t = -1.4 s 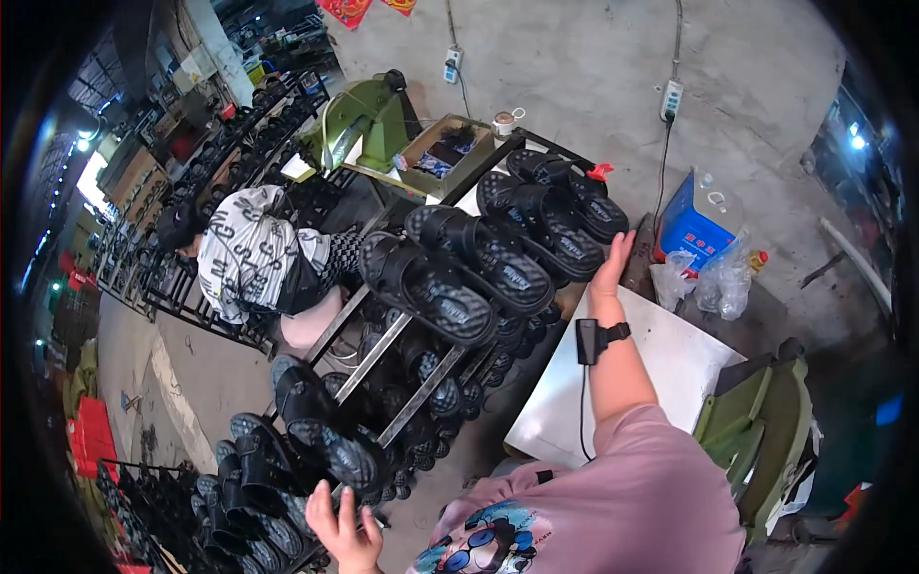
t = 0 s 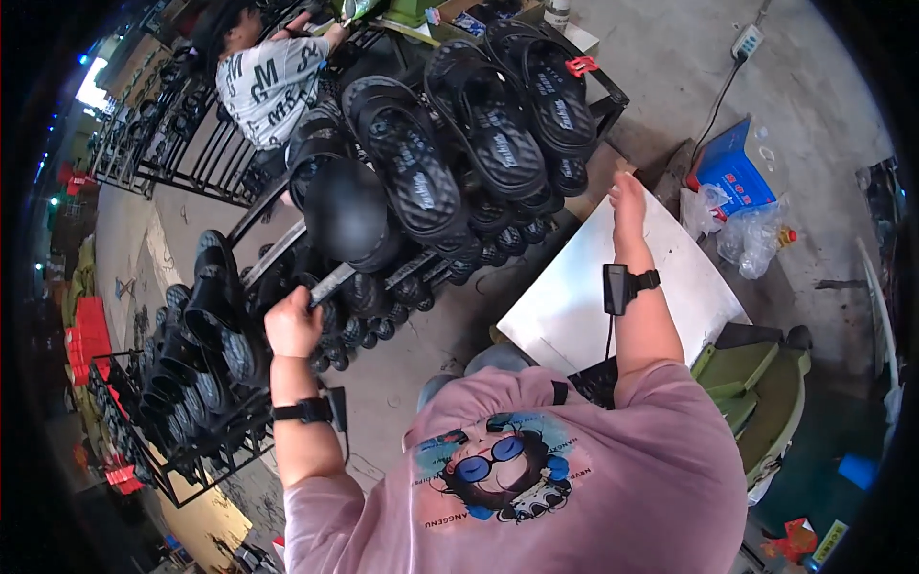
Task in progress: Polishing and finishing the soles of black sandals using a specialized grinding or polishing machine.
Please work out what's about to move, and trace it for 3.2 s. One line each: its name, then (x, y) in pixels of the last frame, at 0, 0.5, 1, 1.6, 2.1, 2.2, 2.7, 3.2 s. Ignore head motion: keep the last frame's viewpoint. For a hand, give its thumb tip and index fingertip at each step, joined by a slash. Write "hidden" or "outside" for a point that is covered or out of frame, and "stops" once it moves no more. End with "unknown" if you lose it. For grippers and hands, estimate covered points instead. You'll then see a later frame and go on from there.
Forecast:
black slide sandal: hidden hidden (544, 226) (544, 226) (363, 228) (378, 223) (281, 271) (282, 277)
black slide sandal: hidden hidden hidden (471, 255) (367, 263) (376, 256) (280, 306) (280, 309)
left hand: (316, 307)/(304, 304) (291, 302)/(281, 286) (497, 267)/(495, 236) (347, 326)/(327, 305) (371, 338)/(364, 310) (369, 347)/(363, 323) (306, 347)/(290, 328) (248, 348)/(236, 348)
right hand: (613, 172)/(613, 170) (526, 235)/(533, 202) (538, 235)/(550, 203) (418, 335)/(407, 303) (383, 327)/(354, 307) (387, 324)/(360, 304) (304, 350)/(278, 332) (301, 349)/(263, 338)

